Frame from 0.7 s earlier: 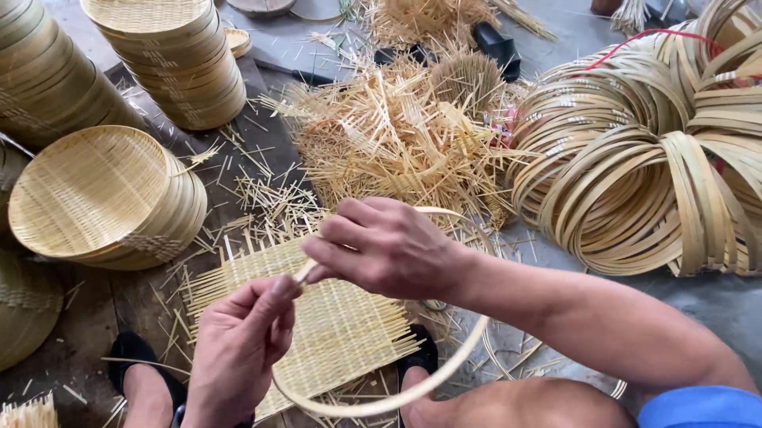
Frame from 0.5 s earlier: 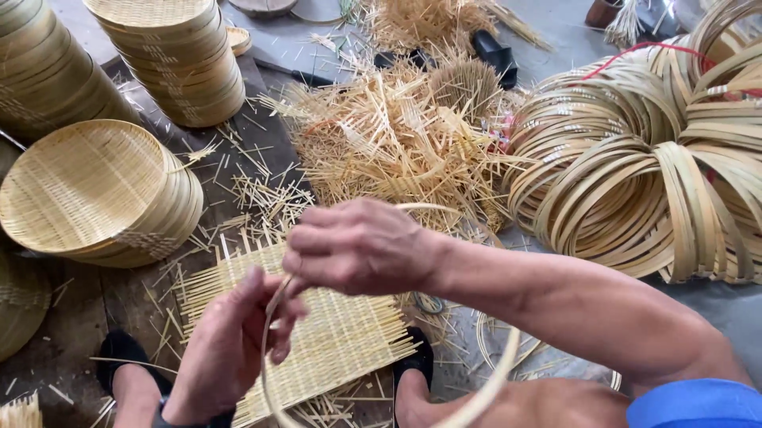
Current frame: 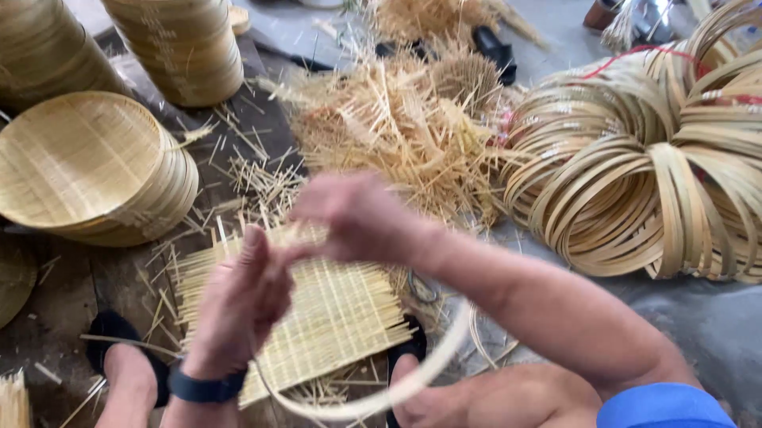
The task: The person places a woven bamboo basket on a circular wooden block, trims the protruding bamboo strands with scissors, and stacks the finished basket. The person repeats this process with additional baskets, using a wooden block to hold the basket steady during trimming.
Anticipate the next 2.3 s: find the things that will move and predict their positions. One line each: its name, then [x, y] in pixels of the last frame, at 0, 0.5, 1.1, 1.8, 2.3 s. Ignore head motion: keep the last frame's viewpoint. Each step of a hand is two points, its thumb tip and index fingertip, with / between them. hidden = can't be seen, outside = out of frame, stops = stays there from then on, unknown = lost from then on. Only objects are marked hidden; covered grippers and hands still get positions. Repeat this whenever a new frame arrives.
thin round bamboo hoop: [361, 319] [297, 251] [302, 238] [292, 275] [290, 270]
left hand: [244, 235]/[295, 267] [150, 232]/[177, 268] [183, 238]/[199, 255] [228, 302]/[219, 297] [226, 293]/[214, 291]
right hand: [285, 251]/[302, 227] [400, 158]/[378, 179] [386, 187]/[373, 173] [353, 255]/[351, 241] [352, 242]/[356, 245]

